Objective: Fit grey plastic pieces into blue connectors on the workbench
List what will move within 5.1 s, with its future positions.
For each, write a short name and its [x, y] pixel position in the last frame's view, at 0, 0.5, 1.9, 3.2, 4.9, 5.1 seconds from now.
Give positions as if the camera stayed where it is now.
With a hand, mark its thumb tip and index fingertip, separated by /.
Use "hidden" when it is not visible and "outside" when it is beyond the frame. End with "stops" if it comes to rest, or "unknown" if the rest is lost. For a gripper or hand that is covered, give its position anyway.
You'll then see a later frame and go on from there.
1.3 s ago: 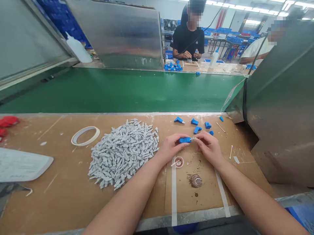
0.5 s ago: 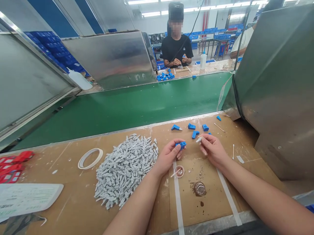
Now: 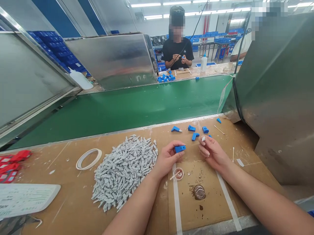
blue connector: [180, 149] [183, 152] [186, 153] [185, 154] [175, 130] [175, 130]
blue connector: [192, 129] [192, 129] [192, 129] [192, 129] [131, 145] [144, 144]
grey plastic piece: [203, 139] [193, 151] [192, 152] [188, 154] [180, 132] [180, 132]
left hand: [185, 153]/[184, 147] [187, 156]/[188, 151] [183, 152]/[188, 153] [182, 150]/[178, 159] [110, 149]/[128, 146] unknown
right hand: [203, 138]/[201, 144] [196, 151]/[192, 150] [197, 151]/[191, 150] [192, 156]/[192, 161] [156, 143]/[155, 142] [154, 143]/[154, 143]

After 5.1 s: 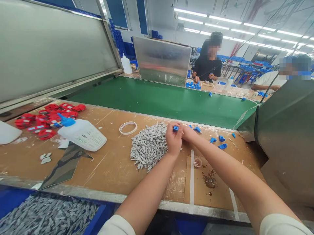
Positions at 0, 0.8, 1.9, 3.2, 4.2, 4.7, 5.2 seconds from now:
blue connector: [175, 131] [202, 141] [201, 144] [199, 147] [200, 148] [200, 147] [205, 133]
grey plastic piece: hidden [220, 175] [220, 153] [209, 144] [206, 148] [205, 147] [203, 135]
right hand: [178, 133]/[178, 134] [225, 176]/[221, 176] [223, 154]/[221, 154] [212, 143]/[210, 145] [210, 148]/[209, 154] [207, 147]/[207, 150] [209, 142]/[210, 139]

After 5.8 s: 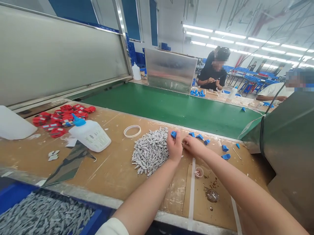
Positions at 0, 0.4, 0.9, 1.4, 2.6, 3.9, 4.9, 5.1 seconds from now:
blue connector: [174, 134] [190, 140] [205, 151] [205, 152] [205, 156] [205, 156] [208, 153] [208, 154]
grey plastic piece: hidden [205, 148] [226, 181] [222, 185] [221, 163] [211, 154] [224, 153] [223, 154]
left hand: [178, 132]/[178, 135] [191, 137]/[193, 141] [208, 156]/[205, 151] [209, 158]/[205, 152] [210, 161]/[207, 159] [208, 161]/[206, 159] [209, 156]/[209, 152] [209, 158]/[209, 153]
right hand: [183, 145]/[183, 145] [205, 149]/[205, 152] [228, 187]/[224, 183] [228, 193]/[225, 191] [226, 168]/[223, 166] [213, 159]/[210, 158] [221, 156]/[217, 156] [219, 157]/[215, 157]

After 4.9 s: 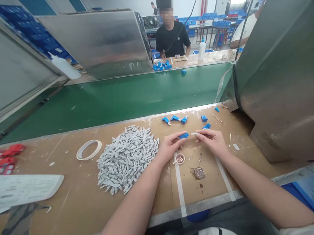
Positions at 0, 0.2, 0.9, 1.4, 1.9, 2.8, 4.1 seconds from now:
blue connector: [175, 118] [175, 118] [175, 118] [175, 118] [175, 118] [185, 103] [193, 101]
blue connector with grey tip: [166, 120] [166, 120] [166, 120] [166, 120] [166, 120] [182, 105] [188, 108]
blue connector: [184, 119] [184, 119] [184, 119] [184, 119] [184, 119] [189, 99] [202, 97]
blue connector: [184, 136] [184, 137] [187, 139] [187, 139] [184, 131] [191, 103] [200, 105]
blue connector: [204, 118] [204, 118] [204, 118] [204, 118] [204, 118] [204, 118] [179, 129]
blue connector: [207, 127] [207, 127] [207, 127] [207, 127] [207, 127] [207, 127] [178, 143]
grey plastic piece: hidden hidden hidden hidden hidden [244, 114] [195, 185]
left hand: [185, 140]/[186, 133] [186, 141]/[186, 134] [187, 142]/[189, 137] [185, 142]/[188, 135] [147, 129]/[149, 123] [190, 108]/[187, 99] [182, 129]/[183, 127]
right hand: [196, 135]/[194, 135] [194, 137]/[193, 137] [192, 137]/[194, 143] [191, 138]/[193, 144] [161, 144]/[157, 143] [236, 118]/[228, 115] [215, 173]/[198, 178]

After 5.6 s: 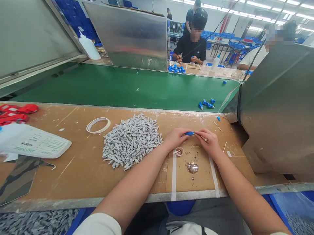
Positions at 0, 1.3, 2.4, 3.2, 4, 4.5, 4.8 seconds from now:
blue connector: [189, 133] [189, 118] [191, 114] stops
blue connector: hidden [163, 123] [181, 129] [183, 132] [186, 132] stops
grey plastic piece: [194, 133] [187, 119] stops
grey plastic piece: hidden hidden [199, 168] [203, 144] [197, 133] [199, 133] [202, 131]
left hand: [190, 136]/[194, 134] [169, 120]/[168, 114] [182, 122]/[186, 128] [188, 135]/[190, 130] [190, 137]/[190, 133] [189, 134]/[190, 131] [189, 135]/[190, 129]
right hand: [196, 135]/[192, 134] [186, 119]/[190, 125] [207, 170]/[202, 169] [206, 146]/[203, 147] [199, 135]/[198, 135] [201, 134]/[200, 134] [205, 132]/[202, 133]

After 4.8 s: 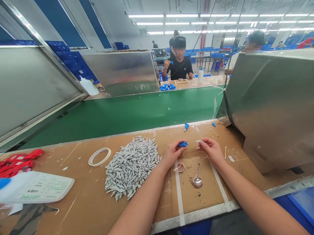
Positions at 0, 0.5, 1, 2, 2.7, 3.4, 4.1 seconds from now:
blue connector: [186, 126] [186, 126] [186, 126] [186, 126] [186, 126] [186, 126] [178, 121]
blue connector: [183, 144] [183, 145] [188, 148] [188, 147] [188, 149] [188, 150] [182, 115]
grey plastic piece: [185, 131] [185, 131] [185, 131] [185, 131] [185, 131] [185, 131] [183, 124]
grey plastic piece: [198, 141] [197, 142] [196, 145] [194, 147] [194, 148] [191, 148] hidden
left hand: [186, 147]/[187, 141] [186, 146]/[186, 145] [187, 148]/[188, 150] [188, 148]/[190, 150] [187, 146]/[185, 154] [188, 147]/[187, 153] [174, 134]/[180, 137]
right hand: [200, 142]/[199, 142] [199, 142]/[198, 143] [197, 146]/[197, 146] [195, 149]/[194, 150] [196, 149]/[193, 150] [193, 150]/[189, 152] [184, 122]/[182, 122]

